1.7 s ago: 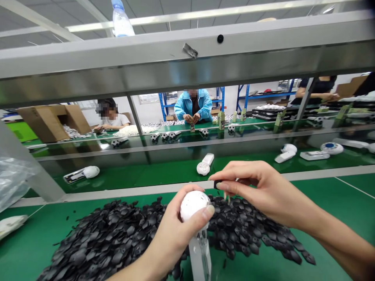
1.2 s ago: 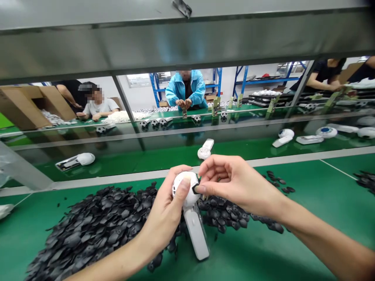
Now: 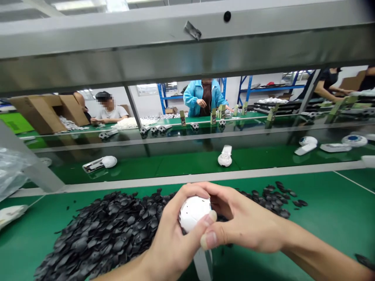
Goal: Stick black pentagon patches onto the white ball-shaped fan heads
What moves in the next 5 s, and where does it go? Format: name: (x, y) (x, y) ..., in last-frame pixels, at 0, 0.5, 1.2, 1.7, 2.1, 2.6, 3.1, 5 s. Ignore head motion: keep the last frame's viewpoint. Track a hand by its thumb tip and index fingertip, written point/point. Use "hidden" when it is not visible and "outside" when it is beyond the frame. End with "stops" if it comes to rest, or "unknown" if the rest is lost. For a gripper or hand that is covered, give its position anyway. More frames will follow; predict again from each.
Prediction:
white ball-head handheld fan: (199, 233) (190, 218) (189, 215) (188, 213) (188, 212) (189, 215) (202, 229) (179, 223)
black pentagon patch: hidden hidden (212, 186) (218, 186) (218, 174) (211, 181) (197, 202) hidden
left hand: (214, 210)/(206, 204) (207, 194)/(195, 186) (205, 188)/(195, 185) (197, 178)/(194, 180) (197, 176)/(194, 178) (201, 186)/(188, 180) (203, 183)/(196, 197) (191, 189)/(185, 191)
right hand: (195, 255)/(180, 205) (217, 193)/(216, 193) (213, 184)/(217, 187) (231, 189)/(224, 196) (214, 176)/(217, 177) (210, 184)/(202, 176) (197, 206)/(197, 205) (215, 182)/(216, 185)

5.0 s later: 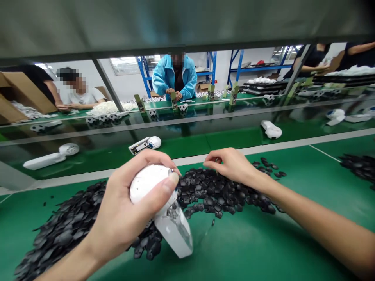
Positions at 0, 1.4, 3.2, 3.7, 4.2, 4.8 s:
white ball-head handheld fan: (165, 209) (178, 203) (155, 216) (152, 222) (157, 245) (191, 219)
left hand: (177, 173)/(171, 175) (186, 168)/(189, 175) (175, 226)/(161, 235) (179, 228)/(163, 241) outside/(179, 256) (206, 181)/(196, 189)
right hand: (205, 163)/(206, 166) (202, 173)/(203, 177) (175, 269)/(201, 239) unknown

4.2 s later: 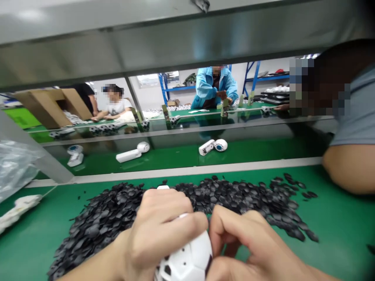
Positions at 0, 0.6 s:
white ball-head handheld fan: (182, 246) (212, 227)
left hand: outside/(201, 263) (229, 190)/(214, 197)

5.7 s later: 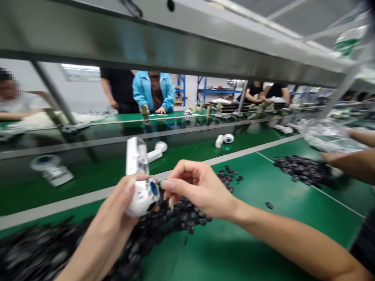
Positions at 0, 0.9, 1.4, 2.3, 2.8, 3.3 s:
white ball-head handheld fan: hidden (131, 181) (122, 176) (97, 164) (112, 170) (123, 175)
right hand: (150, 196)/(167, 190) (139, 217)/(150, 209) outside/(131, 196) (185, 200)/(183, 201) (183, 205)/(184, 210) (186, 201)/(183, 207)

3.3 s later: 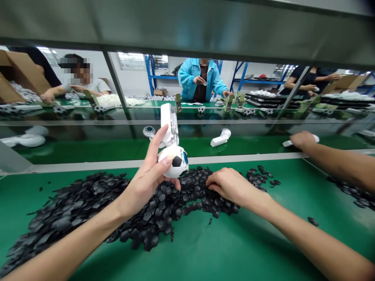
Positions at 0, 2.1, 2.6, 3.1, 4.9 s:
white ball-head handheld fan: (172, 146) hidden hidden (157, 145) (192, 199)
right hand: (213, 185)/(209, 190) (184, 198)/(188, 171) unknown

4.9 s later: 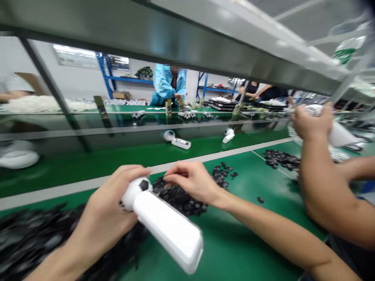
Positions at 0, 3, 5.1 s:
white ball-head handheld fan: (157, 217) (146, 216) (147, 224)
left hand: (147, 196)/(148, 176) (163, 187)/(148, 178) (167, 199)/(151, 190)
right hand: (164, 179)/(164, 182) (163, 179)/(175, 177) (153, 256)/(134, 193)

